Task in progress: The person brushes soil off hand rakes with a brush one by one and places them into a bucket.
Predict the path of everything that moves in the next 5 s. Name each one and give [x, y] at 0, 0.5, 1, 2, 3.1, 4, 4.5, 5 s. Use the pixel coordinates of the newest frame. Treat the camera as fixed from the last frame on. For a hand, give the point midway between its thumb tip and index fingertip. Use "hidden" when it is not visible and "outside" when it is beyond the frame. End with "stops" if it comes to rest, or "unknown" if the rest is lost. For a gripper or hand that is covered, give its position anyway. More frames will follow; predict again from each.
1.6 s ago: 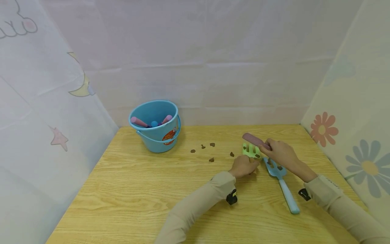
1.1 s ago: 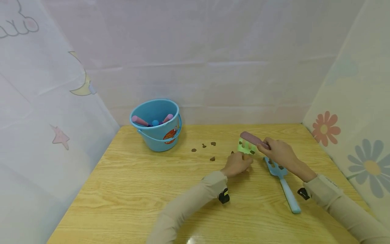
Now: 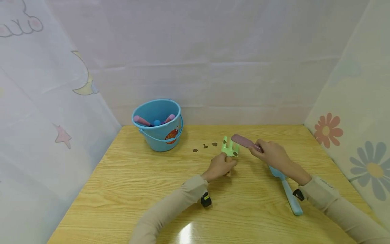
green hand rake with wooden handle: [229, 155] [225, 157] [223, 159] [222, 159] [217, 157] [215, 154] stops
pink brush: [247, 143] [243, 146] [237, 144] [236, 143] [238, 147] [238, 154] [235, 154] [240, 154]
left hand: [238, 163] [231, 164] [228, 167] [227, 168] [223, 166] [220, 162] stops
right hand: [259, 152] [254, 154] [247, 152] [245, 150] [249, 154] [249, 161] [247, 160] [251, 161]

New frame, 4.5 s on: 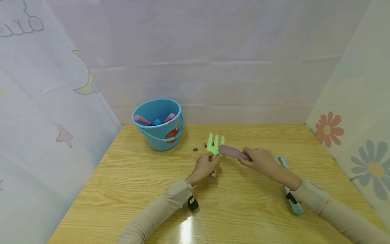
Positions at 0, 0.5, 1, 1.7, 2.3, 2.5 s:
green hand rake with wooden handle: [215, 153] [212, 152] [210, 150] [205, 141] [197, 128] [193, 122]
left hand: [220, 161] [218, 160] [216, 158] [210, 148] [202, 135] [198, 130]

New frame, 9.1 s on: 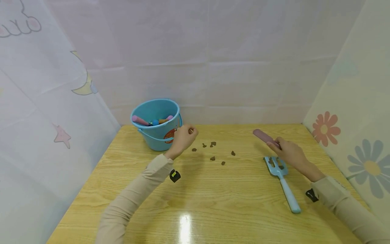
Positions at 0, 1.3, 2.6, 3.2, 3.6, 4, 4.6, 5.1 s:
light blue hand rake: [283, 182] [283, 182] [283, 182] [283, 182] [283, 182] [282, 182] [278, 179] [273, 177]
pink brush: [268, 140] [276, 141] [283, 141] [284, 142] [284, 142] [284, 142] [282, 142] [280, 142]
left hand: [201, 133] [233, 155] [276, 181] [290, 188] [293, 189] [290, 189] [285, 186] [280, 182]
right hand: [277, 147] [285, 147] [291, 147] [293, 149] [292, 149] [292, 150] [290, 149] [289, 149]

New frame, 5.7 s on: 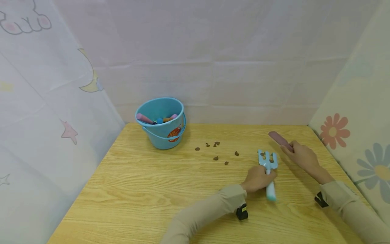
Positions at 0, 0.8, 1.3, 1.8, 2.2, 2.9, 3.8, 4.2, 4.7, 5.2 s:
light blue hand rake: [269, 174] [244, 164] [234, 162] [223, 157] [217, 156] [215, 156] stops
pink brush: [283, 142] [272, 141] [263, 142] [256, 141] [249, 143] [234, 148] [239, 143] [235, 144] [235, 144] [240, 141]
left hand: [275, 179] [253, 168] [243, 165] [231, 159] [225, 158] [222, 158] stops
right hand: [291, 149] [282, 148] [273, 149] [265, 148] [257, 149] [243, 154] [247, 150] [243, 149] [245, 149] [249, 147]

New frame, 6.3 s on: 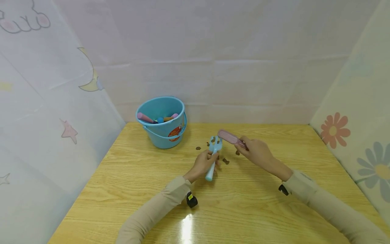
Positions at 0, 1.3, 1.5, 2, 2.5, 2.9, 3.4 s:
light blue hand rake: [214, 157] [212, 155] [212, 155] [211, 154] [206, 147] [203, 141] [196, 129]
pink brush: [233, 140] [230, 145] [231, 143] [233, 143] [238, 145] stops
left hand: [221, 155] [221, 155] [221, 155] [219, 154] [215, 148] [208, 140] [202, 129]
right hand: [242, 144] [239, 151] [240, 149] [241, 150] [246, 150] stops

